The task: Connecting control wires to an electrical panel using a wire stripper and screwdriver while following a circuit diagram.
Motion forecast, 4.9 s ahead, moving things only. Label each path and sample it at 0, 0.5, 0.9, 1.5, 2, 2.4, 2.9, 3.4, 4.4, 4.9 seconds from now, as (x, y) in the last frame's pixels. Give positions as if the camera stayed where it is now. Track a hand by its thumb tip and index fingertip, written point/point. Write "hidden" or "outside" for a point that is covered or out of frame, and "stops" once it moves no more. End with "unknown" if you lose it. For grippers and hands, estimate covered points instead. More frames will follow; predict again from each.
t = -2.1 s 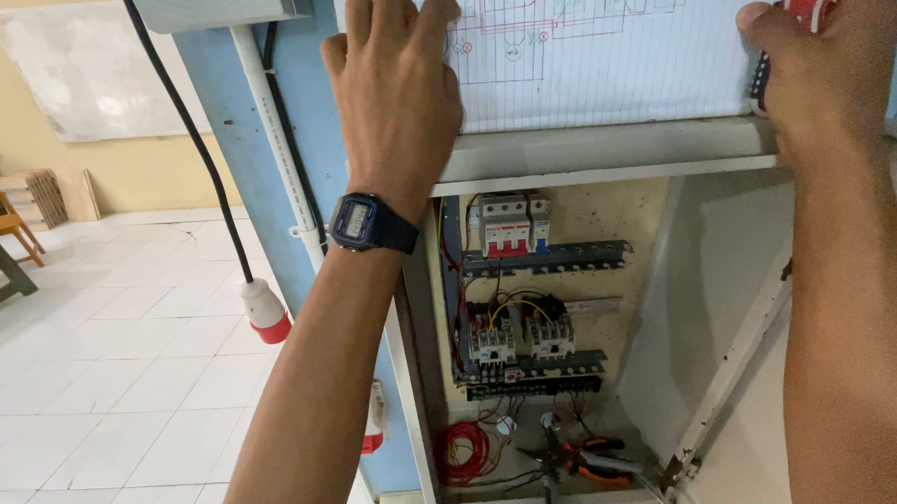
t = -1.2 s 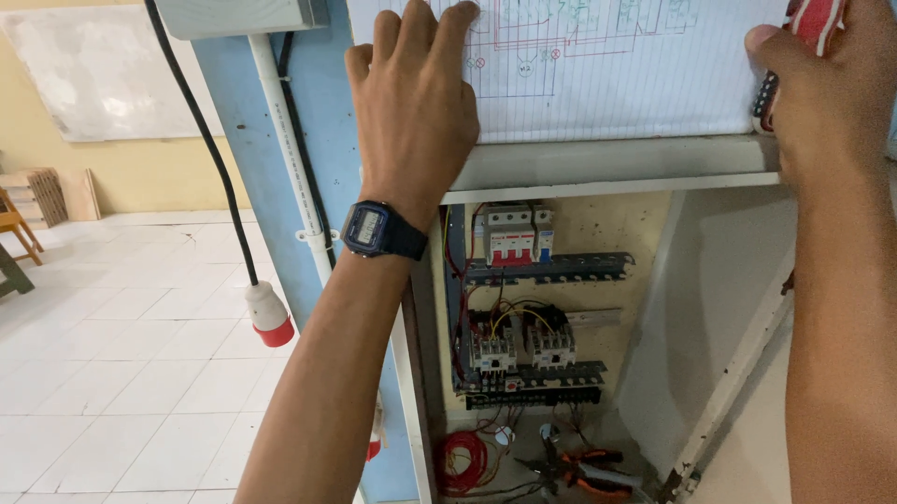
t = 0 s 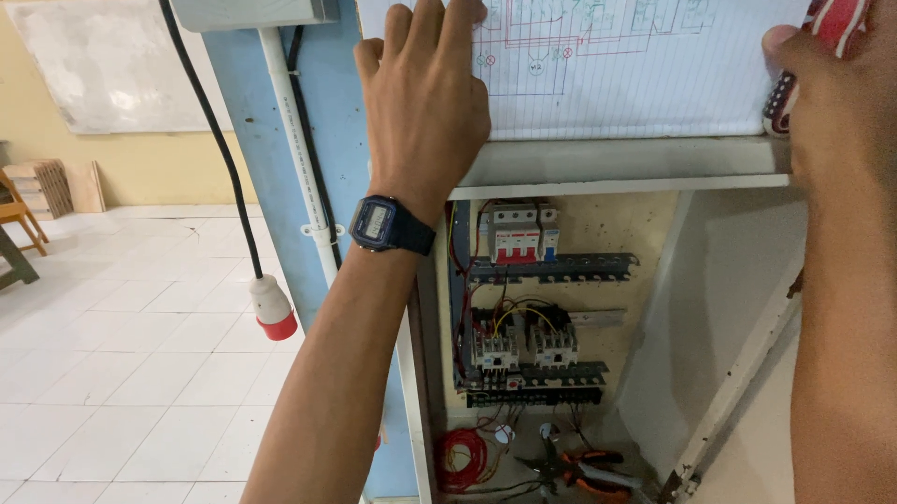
red and white handled screwdriver: (830, 31) (831, 31) (832, 31) (830, 29) (826, 31) (826, 31) (826, 31) (828, 30) (826, 36) (797, 69)
left hand: (441, 77)/(474, 18) (442, 78)/outside (438, 81)/outside (442, 75)/outside (437, 77)/outside (443, 74)/outside (440, 74)/outside (441, 75)/outside (439, 76)/(454, 0) (441, 60)/(446, 64)

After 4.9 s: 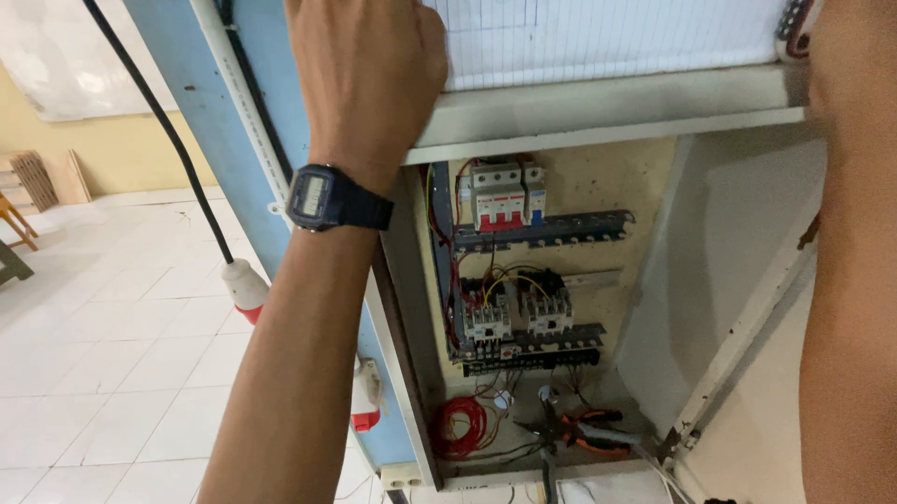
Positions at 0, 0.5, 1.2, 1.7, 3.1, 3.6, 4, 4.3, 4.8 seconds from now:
red and white handled screwdriver: outside (793, 20) (791, 19) (792, 21) (775, 21) (647, 238) (575, 360) (533, 432) (495, 406)
left hand: outside (390, 8)/outside (388, 16)/outside (387, 15)/outside (366, 34)/outside (371, 125)/(377, 146) (406, 494)/(427, 466) outside outside

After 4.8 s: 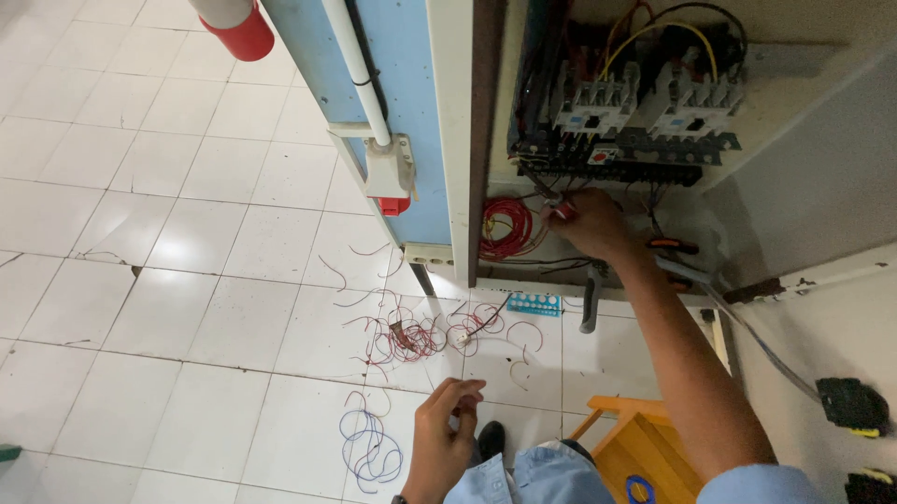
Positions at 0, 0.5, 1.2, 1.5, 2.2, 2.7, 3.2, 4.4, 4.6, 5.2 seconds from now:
red and white handled screwdriver: (555, 204) (569, 310) (562, 245) stops
gray wire stripper: (594, 274) (594, 274) (594, 274) (594, 274) (596, 245) (590, 243) (682, 307) (732, 247) (708, 254) (730, 231)
short red wire: hidden hidden hidden (557, 210) (578, 222) (573, 215) (561, 214) (596, 217) (598, 214) (653, 257)
left hand: (462, 409)/(485, 387) (544, 240)/(561, 249) (517, 223)/(546, 221) (550, 223)/(572, 211) (575, 237)/(585, 233) (569, 244)/(584, 232) (543, 241)/(564, 224) (591, 236)/(595, 248) (586, 229)/(601, 243) (633, 264)/(647, 256)
right hand: (551, 221)/(545, 222) (561, 311)/(549, 303) (586, 282)/(619, 224) (603, 304)/(628, 233) (559, 285)/(634, 245) (557, 267)/(636, 248) (693, 333)/(707, 280) (731, 323)/(713, 298) (708, 309)/(703, 291) (698, 263)/(690, 267)

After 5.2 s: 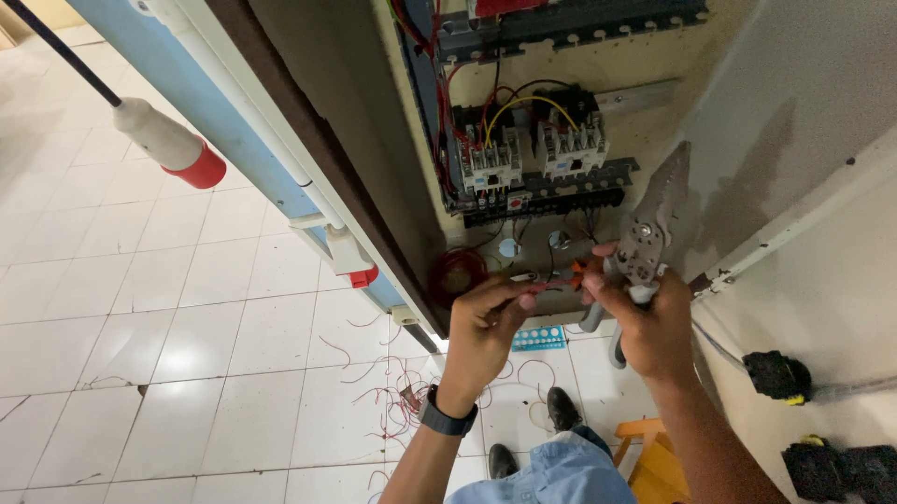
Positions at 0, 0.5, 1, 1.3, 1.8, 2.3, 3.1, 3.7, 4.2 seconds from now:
gray wire stripper: (643, 244) (651, 234) (571, 285) (564, 287) (571, 278) (548, 270) (552, 274) (559, 278) (649, 295)
short red wire: (549, 284) (554, 282) (498, 238) (518, 225) (510, 213) (526, 211) (526, 196) (486, 242) (537, 320)
left hand: (531, 294)/(541, 285) (539, 292)/(548, 284) (496, 247)/(502, 246) (515, 246)/(521, 243) (497, 234)/(507, 231) (515, 226)/(526, 217) (512, 216)/(520, 206) (464, 256)/(480, 231) (509, 343)/(542, 318)
right hand: (587, 282)/(585, 286) (592, 265)/(601, 234) (617, 322)/(582, 266) (594, 318)/(560, 261) (632, 314)/(592, 257) (572, 298)/(550, 246) (568, 288)/(565, 273) (548, 295)/(556, 271) (587, 305)/(598, 291)

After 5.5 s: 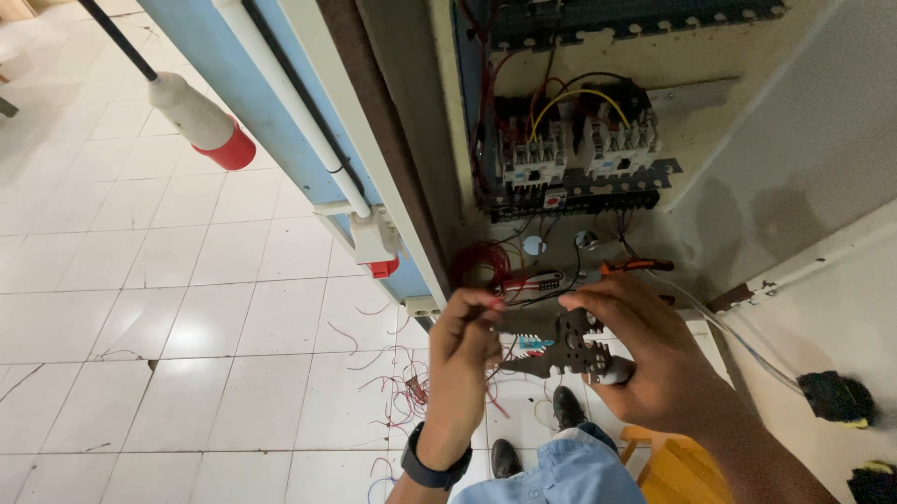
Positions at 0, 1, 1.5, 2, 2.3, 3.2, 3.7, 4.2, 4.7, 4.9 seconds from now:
gray wire stripper: (572, 346) (562, 392) (577, 429) (574, 429) (580, 430) (614, 456) (593, 364) (573, 413) (583, 369) (578, 351)
short red wire: (493, 319) (491, 421) (492, 441) (505, 458) (511, 472) (560, 425) (581, 404) (542, 445) (522, 367) (532, 350)
left hand: (492, 332)/(499, 317) (475, 403)/(489, 406) (477, 433)/(502, 436) (494, 439)/(507, 441) (498, 438)/(508, 442) (568, 372)/(539, 404) (532, 335)/(513, 384) (504, 399)/(488, 445) (526, 325)/(536, 339) (537, 319)/(542, 328)
right hand: (590, 362)/(564, 303) (590, 378)/(552, 324) (603, 401)/(561, 349) (616, 405)/(560, 349) (598, 398)/(564, 353) (598, 467)/(605, 446) (609, 411)/(590, 381) (606, 456)/(579, 428) (580, 423)/(545, 355) (565, 383)/(554, 342)

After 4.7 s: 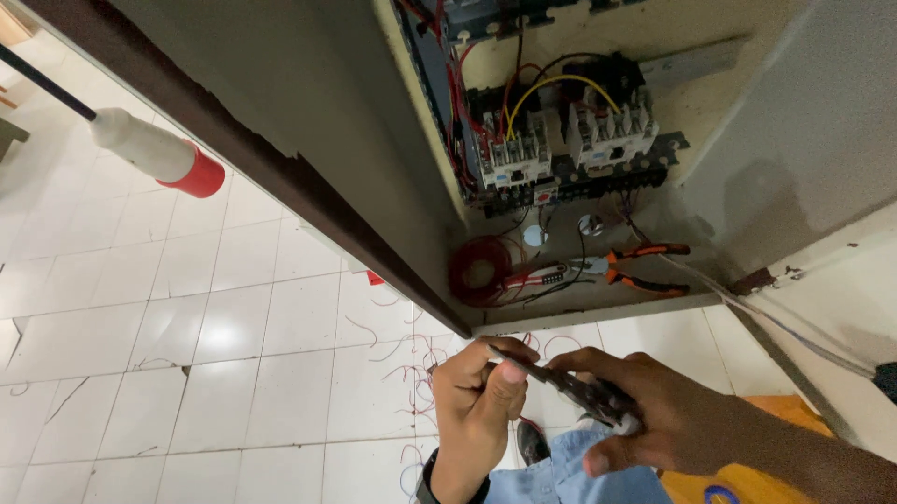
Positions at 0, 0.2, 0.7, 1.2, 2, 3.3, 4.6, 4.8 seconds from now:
gray wire stripper: (586, 396) (580, 374) (581, 304) (617, 291) (679, 299) (736, 307) (637, 359) (642, 384)
short red wire: (516, 406) (523, 392) hidden hidden (534, 475) hidden (570, 394) (590, 415)
left hand: (515, 362)/(531, 368) (524, 359)/(535, 360) (522, 306)/(535, 317) (557, 290)/(564, 357) (582, 498)/outside (536, 342)/(414, 329) (578, 391)/(586, 382) (596, 414)/(595, 418)
right hand: (583, 463)/(545, 378) (567, 413)/(554, 364) (565, 324)/(584, 299) (593, 284)/(607, 278) (701, 274)/(665, 324) (631, 309)/(638, 304) (648, 372)/(611, 316) (660, 398)/(619, 338)

